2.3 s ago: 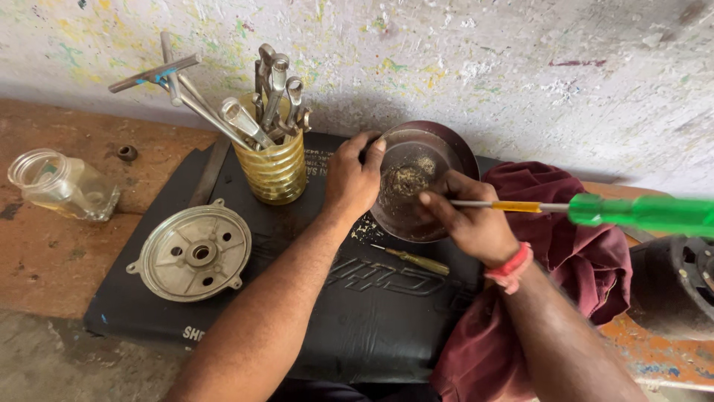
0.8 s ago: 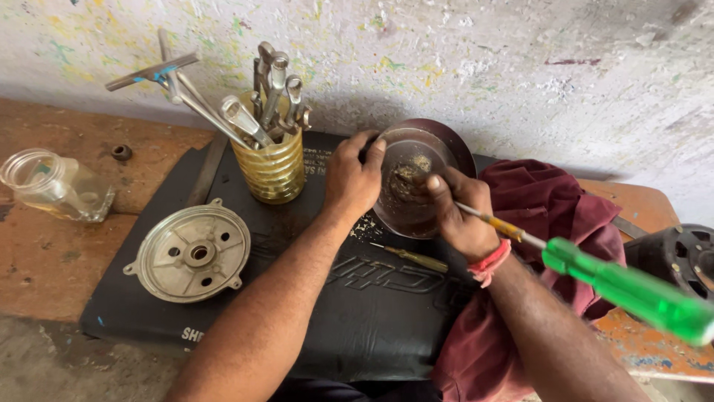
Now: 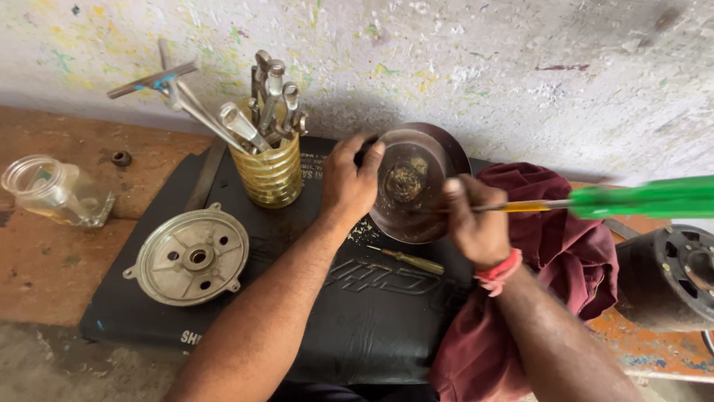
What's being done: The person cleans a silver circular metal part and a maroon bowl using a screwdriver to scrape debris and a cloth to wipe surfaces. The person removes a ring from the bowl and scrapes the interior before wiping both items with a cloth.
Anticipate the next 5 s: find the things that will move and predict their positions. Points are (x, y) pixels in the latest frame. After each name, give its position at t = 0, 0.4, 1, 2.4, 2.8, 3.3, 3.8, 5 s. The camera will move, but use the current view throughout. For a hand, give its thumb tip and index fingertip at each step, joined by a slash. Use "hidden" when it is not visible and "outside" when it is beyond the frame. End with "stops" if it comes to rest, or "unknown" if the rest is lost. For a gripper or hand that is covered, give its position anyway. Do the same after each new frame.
maroon metal bowl: (416, 182) (422, 139) (404, 171) (401, 146) (405, 140) (415, 152) (412, 151) (394, 155)
long green-handled screwdriver: (563, 204) (506, 202) (477, 190) stops
maroon cloth: (535, 266) (535, 266) (564, 319) (503, 260) (503, 246) (513, 328) (520, 265) (509, 320)
left hand: (382, 141)/(374, 129) (415, 170)/(416, 140) (390, 152)/(374, 127) (389, 153)/(390, 125) (391, 147)/(389, 129) (404, 161)/(392, 127) (386, 145)/(385, 126) (380, 148)/(381, 122)
right hand: (446, 173)/(447, 202) (491, 227)/(497, 225) (598, 216)/(603, 211) (402, 169)/(410, 156) (380, 164)/(384, 138) (394, 169)/(386, 154) (375, 211)/(361, 196) (440, 158)/(439, 148)

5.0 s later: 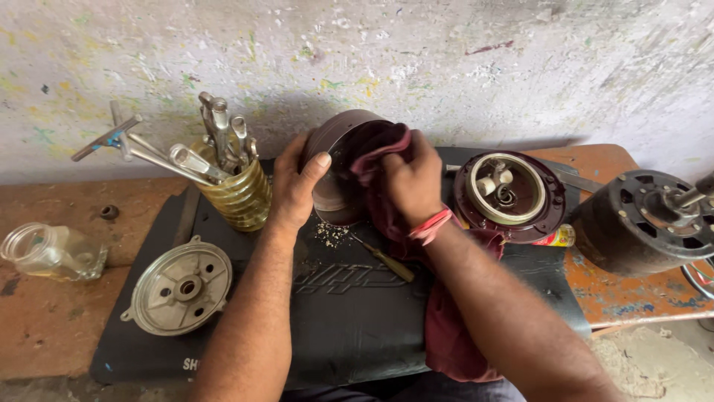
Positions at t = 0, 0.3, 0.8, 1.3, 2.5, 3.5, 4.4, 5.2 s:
maroon metal bowl: (344, 160) (370, 155) (353, 151) (358, 148) (370, 159) (351, 162) (345, 146) (356, 127)
maroon cloth: (444, 290) (451, 253) (452, 233) (453, 285) (446, 223) (457, 221) (456, 235) (452, 230)
left hand: (325, 156)/(327, 131) (332, 158)/(334, 139) (333, 157)/(333, 139) (337, 156)/(337, 139) (388, 175)/(346, 119) (314, 120)/(324, 151) (281, 129)/(303, 146) (298, 126)/(319, 153)
right hand: (392, 152)/(390, 143) (329, 187)/(330, 168) (358, 188)/(359, 169) (366, 156)/(373, 142) (493, 113)/(499, 98) (383, 137)/(380, 112) (346, 193)/(355, 171) (331, 202)/(330, 160)

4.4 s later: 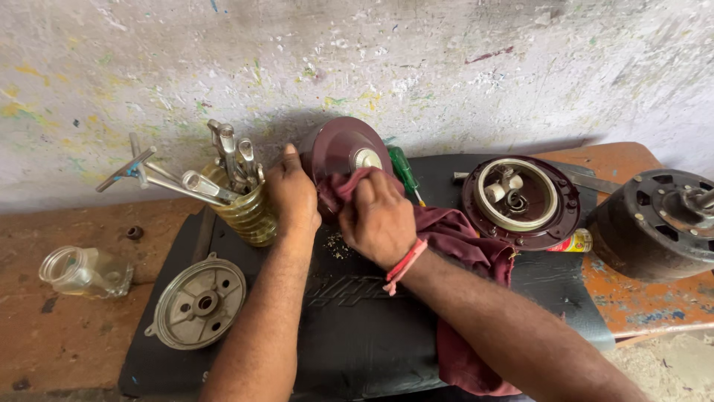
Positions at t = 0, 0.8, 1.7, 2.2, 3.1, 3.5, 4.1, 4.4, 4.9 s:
maroon metal bowl: (349, 159) (358, 140) (351, 180) stops
maroon cloth: (460, 243) (454, 239) (454, 228) (438, 248) (453, 220) (442, 245) (451, 243) (458, 218) (455, 284)
left hand: (287, 147)/(309, 161) (302, 144)/(324, 168) (312, 144)/(333, 151) (315, 144)/(320, 173) (330, 164)/(337, 163) (308, 148)/(320, 170) (329, 154)/(331, 177) (341, 163)/(344, 168) (322, 150)/(332, 177)
right hand: (349, 206)/(357, 184) (334, 216)/(330, 175) (341, 195)/(323, 175) (389, 140)/(382, 125) (334, 180)/(333, 166) (398, 147)/(397, 148) (389, 159)/(375, 125) (345, 188)/(337, 168) (382, 141)/(379, 121)

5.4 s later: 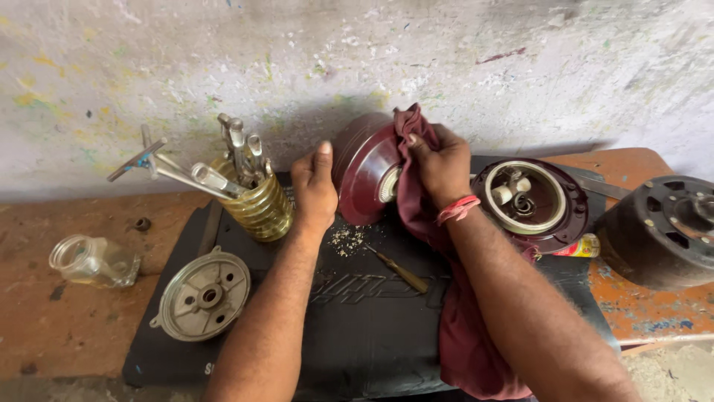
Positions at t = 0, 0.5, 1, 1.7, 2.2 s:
maroon metal bowl: (367, 169) (347, 145) (351, 167) (361, 164) (350, 167)
maroon cloth: (448, 257) (461, 225) (468, 227) (455, 279) (460, 285)
left hand: (322, 146)/(329, 175) (306, 144)/(318, 171) (315, 147)/(327, 142) (316, 143)/(328, 135) (311, 140)/(326, 140)
right hand: (406, 136)/(404, 127) (351, 189)/(353, 177) (377, 160)/(379, 144) (396, 139)/(392, 128) (381, 147)/(384, 144)

